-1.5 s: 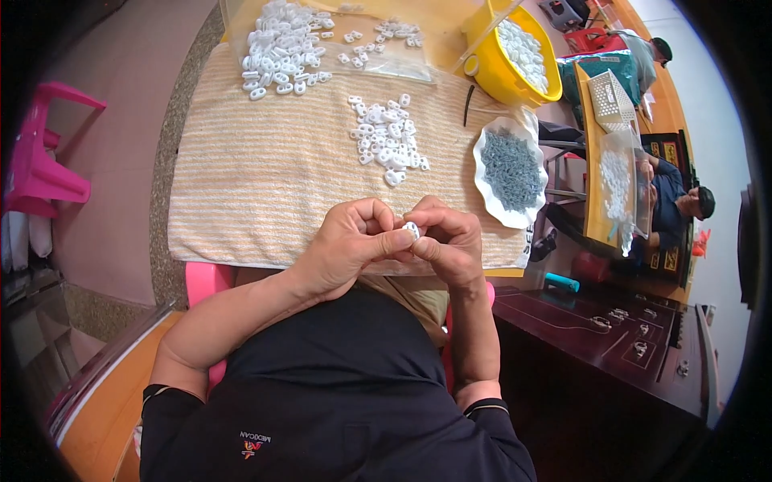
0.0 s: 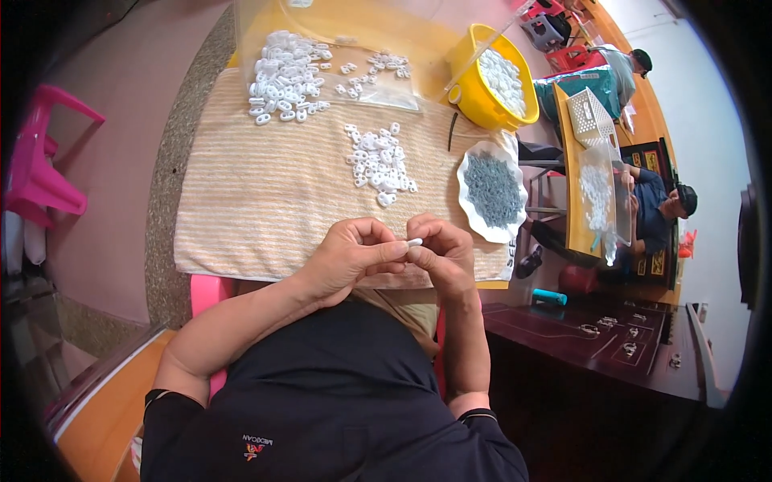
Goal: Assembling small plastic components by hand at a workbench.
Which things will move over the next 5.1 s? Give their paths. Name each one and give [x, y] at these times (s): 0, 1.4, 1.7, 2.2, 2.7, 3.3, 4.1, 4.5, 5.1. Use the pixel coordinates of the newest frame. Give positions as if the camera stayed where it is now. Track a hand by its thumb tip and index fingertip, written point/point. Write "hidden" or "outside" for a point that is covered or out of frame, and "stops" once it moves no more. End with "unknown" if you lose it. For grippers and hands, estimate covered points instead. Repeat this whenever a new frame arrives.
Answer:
small white plastic insert: [413, 186] [413, 186] [411, 186] [409, 202] [394, 223] [395, 235] [393, 239] [397, 240] hidden
left hand: [401, 245]/[397, 246] [395, 236]/[389, 240] [394, 237]/[389, 241] [390, 227]/[388, 229] [384, 223]/[391, 228] [388, 229]/[389, 228] [394, 242]/[396, 236] [395, 241]/[396, 236] [395, 245]/[398, 244]
right hand: [409, 253]/[412, 240] [427, 183]/[427, 172] [416, 194]/[415, 182] [416, 206]/[416, 203] [398, 231]/[398, 224] [482, 216]/[485, 208] [490, 206]/[491, 205] [493, 201]/[494, 205] [464, 219]/[458, 226]

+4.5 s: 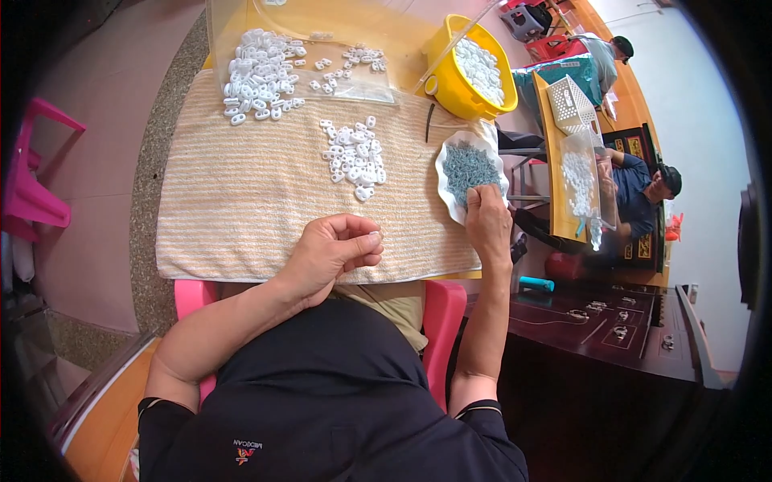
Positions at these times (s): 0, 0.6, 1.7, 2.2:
right hand: [474, 191]/[476, 195] [445, 210]/[439, 218] [390, 235]/[389, 233] [389, 230]/[386, 230]

